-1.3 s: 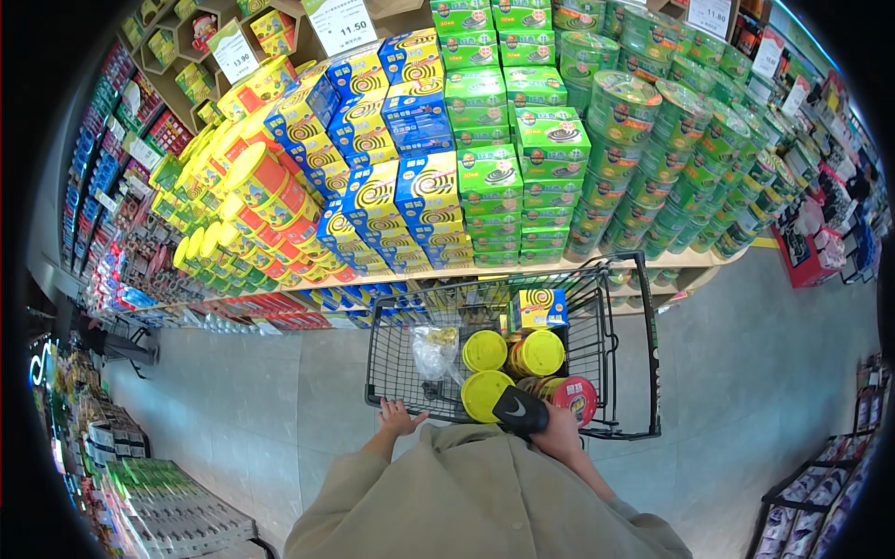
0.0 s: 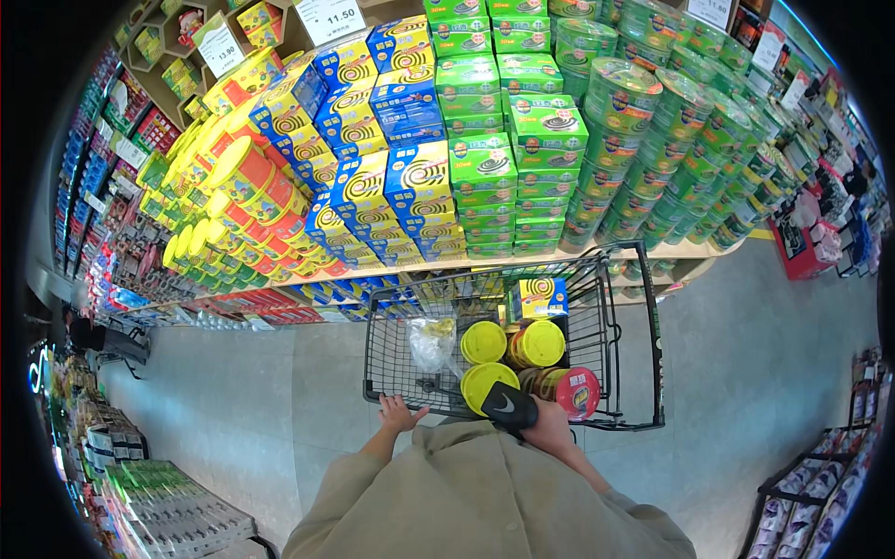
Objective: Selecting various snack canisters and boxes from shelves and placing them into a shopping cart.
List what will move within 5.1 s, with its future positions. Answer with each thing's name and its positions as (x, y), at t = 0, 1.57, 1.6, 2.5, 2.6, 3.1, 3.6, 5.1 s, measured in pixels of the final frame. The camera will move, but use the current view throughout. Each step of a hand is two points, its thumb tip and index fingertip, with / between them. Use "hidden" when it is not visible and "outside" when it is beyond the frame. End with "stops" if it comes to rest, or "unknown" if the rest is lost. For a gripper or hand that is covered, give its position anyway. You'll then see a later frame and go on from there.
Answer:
black handheld barcode scanner: (509, 405) (472, 391) (471, 391) (469, 383) (476, 384) (500, 385) (512, 387) (507, 388)
left hand: (430, 409)/(396, 394) (437, 413)/(411, 401) (437, 413)/(411, 401) (426, 394)/(416, 397) (427, 386)/(416, 387) (450, 368)/(439, 368) (431, 289)/(432, 299) (358, 187)/(369, 202)
right hand: (516, 418)/(523, 404) (478, 404)/(486, 387) (476, 404)/(485, 387) (475, 397)/(483, 379) (481, 398)/(491, 381) (503, 401)/(513, 382) stops

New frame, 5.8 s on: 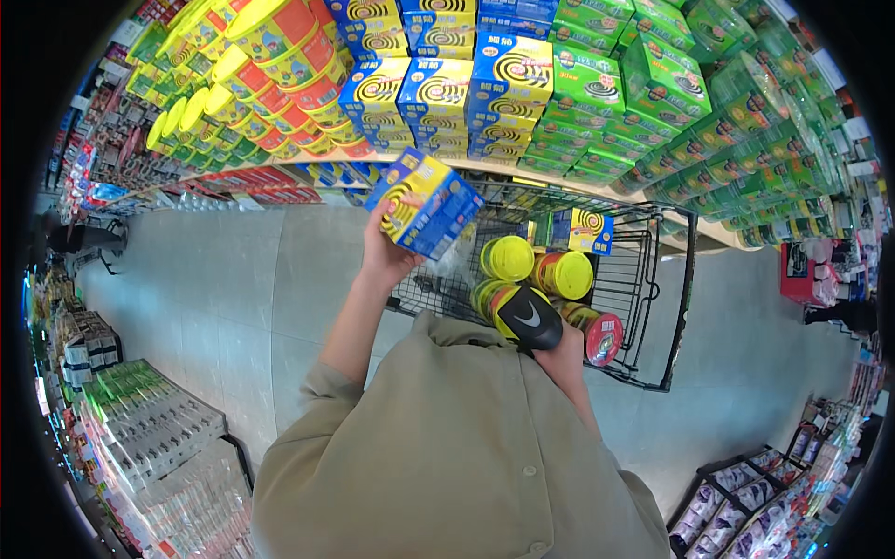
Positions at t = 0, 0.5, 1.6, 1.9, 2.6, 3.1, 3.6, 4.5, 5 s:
black wire shopping cart: (538, 277) (538, 277) (538, 277) (538, 277) (538, 277) (538, 277) (538, 277) (554, 276) (558, 278)
black handheld barcode scanner: (530, 319) (524, 327) (519, 347) (518, 353) (512, 367) (505, 365) (511, 340) (632, 354) (636, 362)
blue and yellow box with spiral print: (425, 204) (461, 258) (442, 240) (455, 223) (428, 221) (432, 218) (443, 237) stops
left hand: (387, 199)/(419, 201) (435, 254)/(456, 257) (451, 267)/(436, 224) (454, 250)/(468, 212) (445, 244)/(417, 213) (440, 252)/(429, 217) (437, 273)/(427, 258) (459, 319)/(443, 318) (470, 326)/(451, 325)
right hand: (532, 336)/(541, 316) (529, 340)/(535, 324) (518, 362)/(528, 343) (516, 367)/(527, 353) (506, 381)/(523, 366) (506, 376)/(523, 369) (519, 356)/(528, 348) (621, 368)/(635, 363) (627, 375)/(640, 368)

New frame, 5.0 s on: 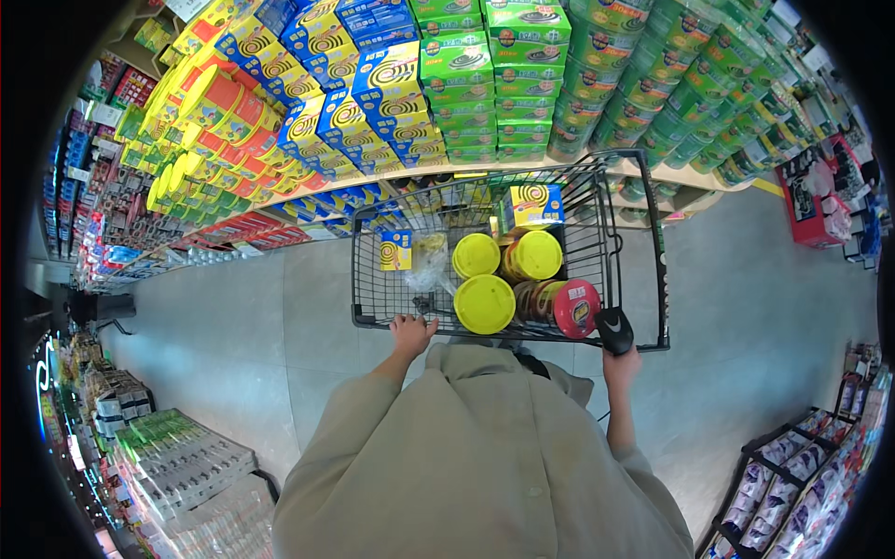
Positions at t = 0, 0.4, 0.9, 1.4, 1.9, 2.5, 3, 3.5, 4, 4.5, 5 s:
black wire shopping cart: (509, 257) (517, 259) (532, 255) (553, 256) (554, 249) (563, 245) stops
black handheld barcode scanner: (614, 330) (628, 330) (651, 333) (665, 333) (662, 326) (591, 275) (577, 282) (582, 284) (583, 289) (575, 288) (583, 285)
left hand: (436, 322)/(422, 325) (451, 325)/(435, 321) (456, 329)/(457, 313) (456, 308)/(452, 303) (443, 293)/(439, 294) (511, 139)/(511, 152) (505, 27)/(475, 45) (504, 31)/(488, 51) (504, 35)/(502, 58) (497, 40)/(498, 62) (507, 40)/(508, 70)
right hand: (606, 345)/(620, 336) (620, 343)/(632, 342) (639, 342)/(651, 346) (650, 340)/(654, 351) (648, 333)/(649, 336) (584, 294)/(597, 284) (573, 305)/(586, 286) (578, 301)/(590, 284) (578, 308)/(589, 288) (569, 305)/(583, 289) (577, 304)/(591, 288)

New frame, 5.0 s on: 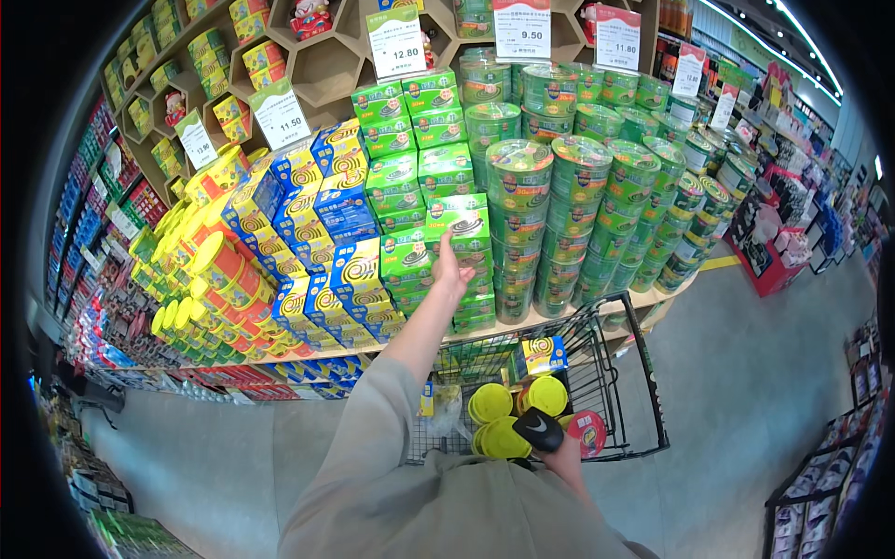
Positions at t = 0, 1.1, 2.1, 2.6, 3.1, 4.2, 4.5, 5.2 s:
black handheld barcode scanner: (538, 430) (535, 428) (534, 420) (529, 433) (528, 434) (534, 457) (533, 470) (535, 486)
green box with coil print: (457, 228) hidden hidden (434, 402) (414, 426) (415, 445) (415, 446) (421, 440)
right hand: (535, 448)/(546, 431) (527, 442)/(536, 424) (529, 437)/(537, 418) (526, 447)/(535, 429) (523, 449)/(534, 432) (526, 472)/(540, 456) (529, 488)/(544, 472) (526, 504)/(541, 488)

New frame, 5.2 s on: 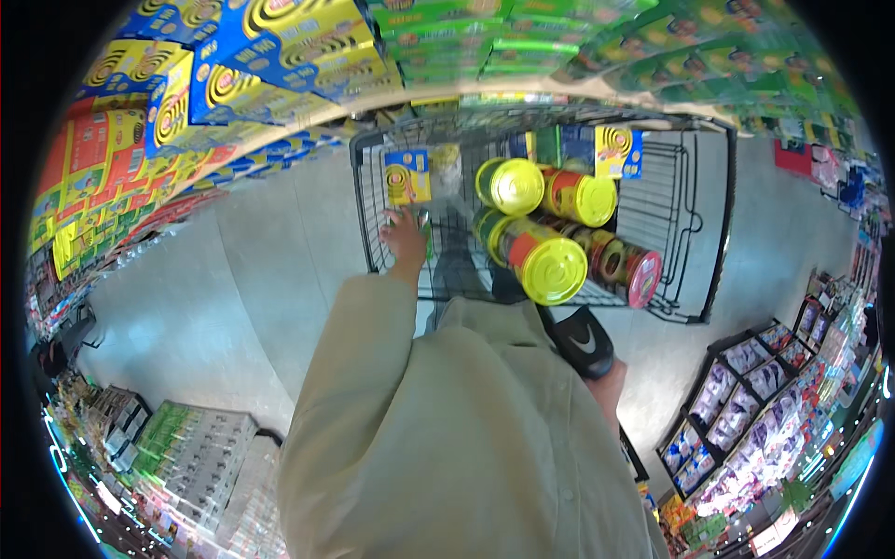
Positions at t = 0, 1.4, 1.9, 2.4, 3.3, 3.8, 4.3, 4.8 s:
black handheld barcode scanner: (582, 342) (596, 290) (610, 283) (619, 284) (619, 291) (612, 289) (611, 295) (586, 308)
round green canister: hidden hidden hidden hidden hidden hidden (587, 107) (474, 223)
left hand: (420, 230)/(398, 207) (506, 167)/(485, 159) unknown
right hand: (571, 367)/(587, 347) (590, 308)/(604, 286) (600, 305)/(614, 284) (609, 303)/(624, 284) (612, 309)/(624, 291) (604, 311)/(618, 288) (605, 315)/(619, 291) (583, 330)/(594, 306)

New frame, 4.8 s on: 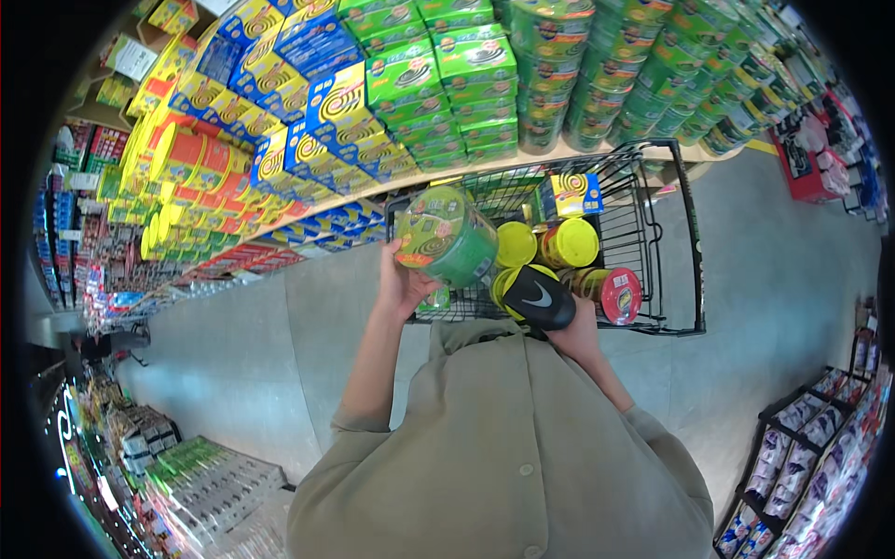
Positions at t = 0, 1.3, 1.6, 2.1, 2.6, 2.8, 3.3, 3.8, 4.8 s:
black handheld barcode scanner: (538, 298) (551, 294) (574, 300) (588, 322) (589, 343) (590, 343) (587, 339) (603, 353) (589, 303)
round green canister: (446, 238) (456, 257) (464, 247) (460, 229) (505, 231) (515, 231) (564, 235) (584, 234) (600, 238)
left hand: (396, 238)/(430, 235) (436, 269)/(446, 274) (451, 257)/(459, 262) (455, 244)/(455, 247) (501, 249)/(500, 251) (503, 249)/(502, 247) (550, 252)/(543, 245) (573, 250)/(563, 244) (513, 289)/(498, 281)
right hand: (539, 318)/(546, 295) (548, 312)/(555, 290) (566, 317)/(580, 297) (576, 337)/(589, 323) (576, 357)/(590, 346) (577, 361)/(590, 348) (578, 357)/(591, 341) (592, 366)/(603, 358) (589, 319)/(596, 300)

